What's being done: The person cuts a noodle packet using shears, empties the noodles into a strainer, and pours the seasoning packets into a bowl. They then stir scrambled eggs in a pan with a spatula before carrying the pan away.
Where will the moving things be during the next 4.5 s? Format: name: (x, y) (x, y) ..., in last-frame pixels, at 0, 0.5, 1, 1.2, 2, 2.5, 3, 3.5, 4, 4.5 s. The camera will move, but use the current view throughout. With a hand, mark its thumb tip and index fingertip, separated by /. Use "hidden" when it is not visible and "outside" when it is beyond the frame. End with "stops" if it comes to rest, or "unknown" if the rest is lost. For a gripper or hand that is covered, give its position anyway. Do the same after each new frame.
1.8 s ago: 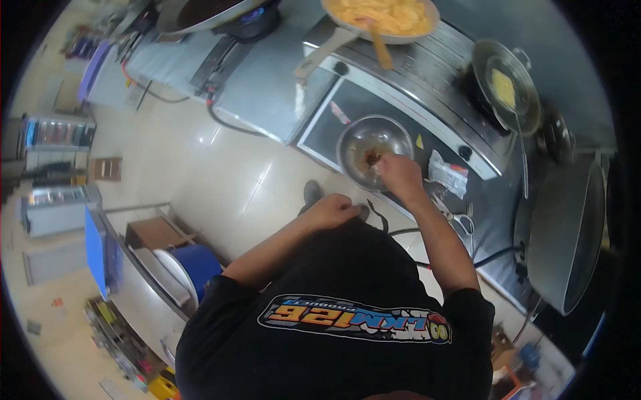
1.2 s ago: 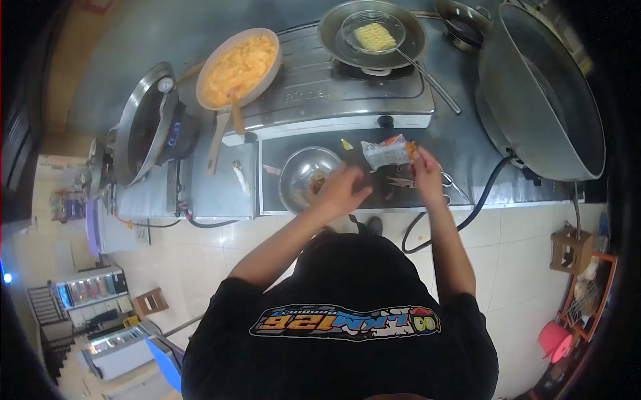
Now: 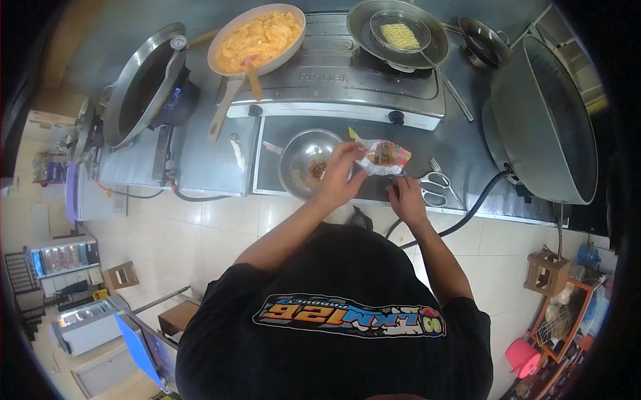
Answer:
pink spatula with wooden handle: (252, 77) (252, 77) (252, 77) (252, 77) (239, 47) (232, 50) (225, 53) (227, 35) (244, 32) (271, 27)
instant noodle packet: (383, 157) (381, 165) (408, 169) (417, 166) (396, 157) stops
left hand: (364, 172)/(366, 153) (364, 182)/(363, 162) (396, 183)/(400, 166) (399, 180)/(401, 159) (211, 106)/(223, 109) (227, 107)/(230, 114) stops
right hand: (393, 189)/(396, 185) (417, 182)/(414, 182) (417, 173)/(416, 166) (429, 167)/(437, 166) (252, 32)/(263, 30) (216, 68)/(222, 67) (219, 35)/(229, 33) (226, 15)/(230, 16) (246, 21)/(253, 18) (255, 25)/(264, 21)

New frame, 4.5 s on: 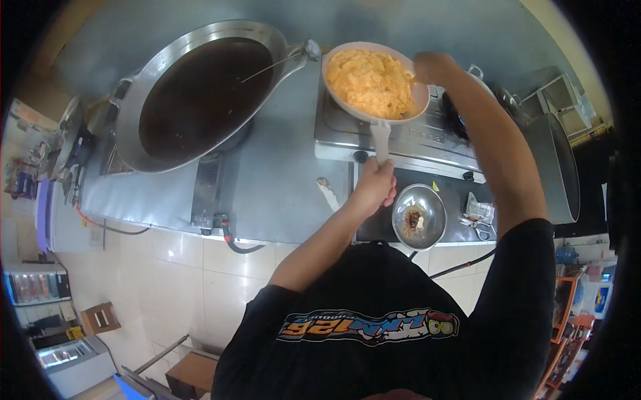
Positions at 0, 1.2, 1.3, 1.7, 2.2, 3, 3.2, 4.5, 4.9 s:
pink spatula with wooden handle: (415, 80) (410, 80) (416, 83) (426, 109) (412, 69) (391, 100) (361, 89) (409, 75) (419, 112)
left hand: (392, 160)/(389, 167) (386, 163)/(383, 170) (386, 163)/(382, 170) (386, 164)/(383, 171) (386, 162)/(383, 169) (382, 161)/(379, 170) (383, 163)/(380, 171) (366, 163)/(363, 171) (365, 164)/(363, 172)
right hand: (419, 77)/(420, 74) (425, 84)/(427, 85) (435, 91)/(435, 88) (462, 133)/(454, 113) (443, 77)/(438, 73) (432, 109)/(432, 108) (388, 103)/(387, 103) (447, 84)/(445, 75) (467, 142)/(455, 117)

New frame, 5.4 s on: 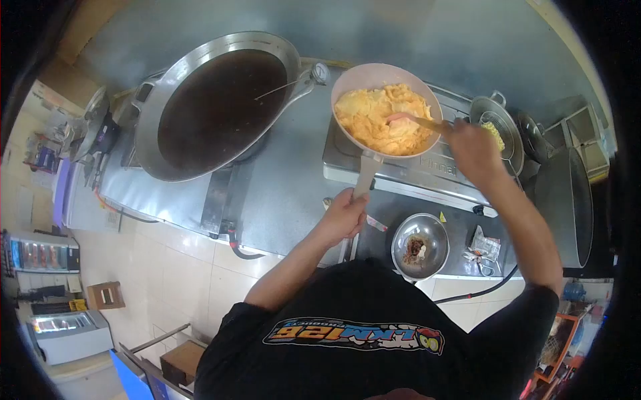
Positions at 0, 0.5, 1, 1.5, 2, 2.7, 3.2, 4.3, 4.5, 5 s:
pink spatula with wooden handle: (417, 121) (439, 103) (429, 115) (425, 147) (418, 110) (377, 130) (408, 124) (428, 101) (432, 114) (402, 134)
left hand: (367, 198)/(364, 204) (367, 196)/(364, 204) (368, 195)/(365, 204) (371, 195)/(370, 203) (376, 192)/(373, 199) stops
right hand: (457, 141)/(453, 129) (454, 102)/(461, 102) (452, 132)/(452, 129) (470, 193)/(461, 165) (468, 134)/(454, 123) (409, 146)/(412, 146) (442, 135)/(438, 132) (435, 100)/(443, 97) (445, 120)/(453, 125) (435, 172)/(430, 150)

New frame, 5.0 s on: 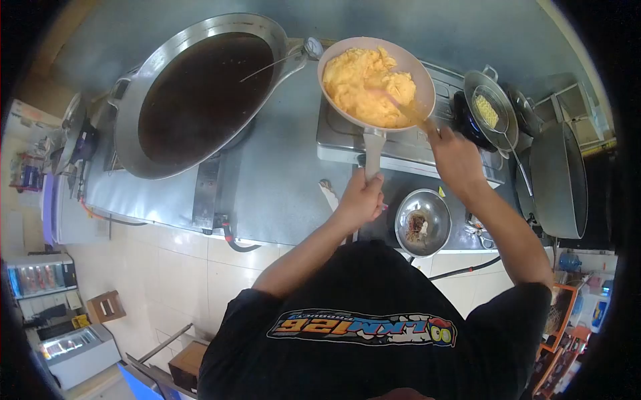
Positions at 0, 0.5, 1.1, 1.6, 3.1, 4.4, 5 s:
pink spatula with wooden handle: (403, 108) (408, 88) (403, 96) (387, 72) (401, 90) (404, 86) (426, 88)
right hand: (439, 146)/(433, 124) (449, 107)/(435, 90) (446, 114)/(439, 106) (420, 97)/(422, 93) (440, 106)/(435, 99) (442, 111)/(433, 96) (439, 96)/(444, 99)

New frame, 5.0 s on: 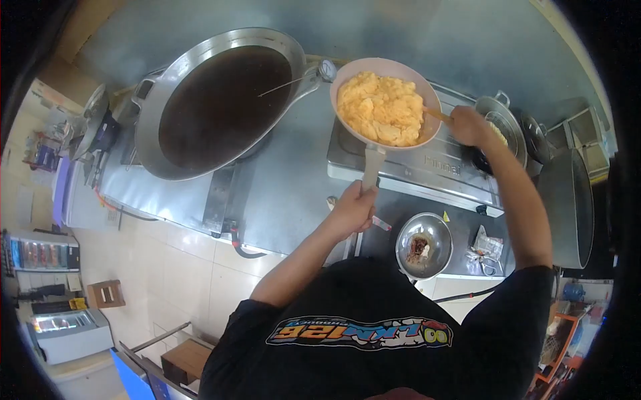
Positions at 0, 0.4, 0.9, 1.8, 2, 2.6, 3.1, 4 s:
beige frying pan: (386, 104) (390, 102) (387, 103) (387, 103) (384, 102) (380, 103) (378, 104) (364, 114)
pink spatula with wooden handle: (435, 114) (417, 128) (427, 124) (423, 119) (445, 106) (415, 126) (406, 101) (372, 97)
left hand: (375, 187)/(373, 195) (375, 185)/(374, 192) (361, 186)/(371, 199) (359, 171)/(378, 187) (373, 174)/(376, 189) (364, 175)/(363, 186) (364, 176)/(363, 185) (370, 179)/(372, 187)
right hand: (447, 122)/(451, 125) (447, 178)/(447, 166) (460, 143)/(457, 139) (448, 140)/(444, 133) (467, 118)/(467, 118) (442, 157)/(439, 146) (437, 113)/(436, 108) (407, 107)/(412, 102)

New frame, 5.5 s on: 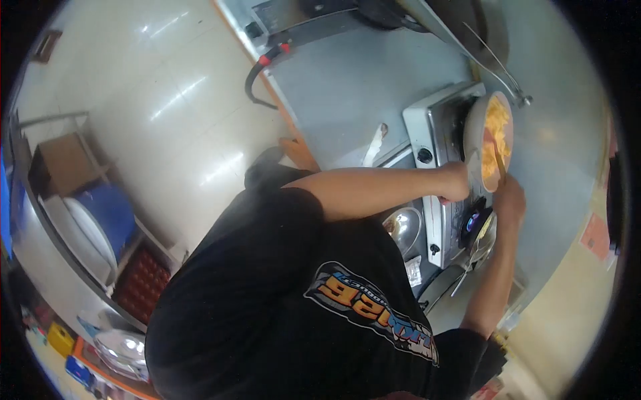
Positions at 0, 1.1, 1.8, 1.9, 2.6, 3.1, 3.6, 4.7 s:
beige frying pan: (490, 142) (513, 158) stops
pink spatula with wooden handle: (496, 153) (510, 176) (528, 194) (523, 178) (514, 195) (506, 192) (511, 177) (536, 207)
left hand: (459, 193)/(450, 195) (468, 182)/(460, 181) (466, 184)/(459, 182) stops
right hand: (503, 180)/(505, 182) (514, 208)/(517, 201) (527, 227)/(530, 211) (520, 216)/(526, 201) (515, 228)/(514, 223) (505, 220)/(503, 211) (511, 206)/(508, 205) (537, 221)/(538, 221)

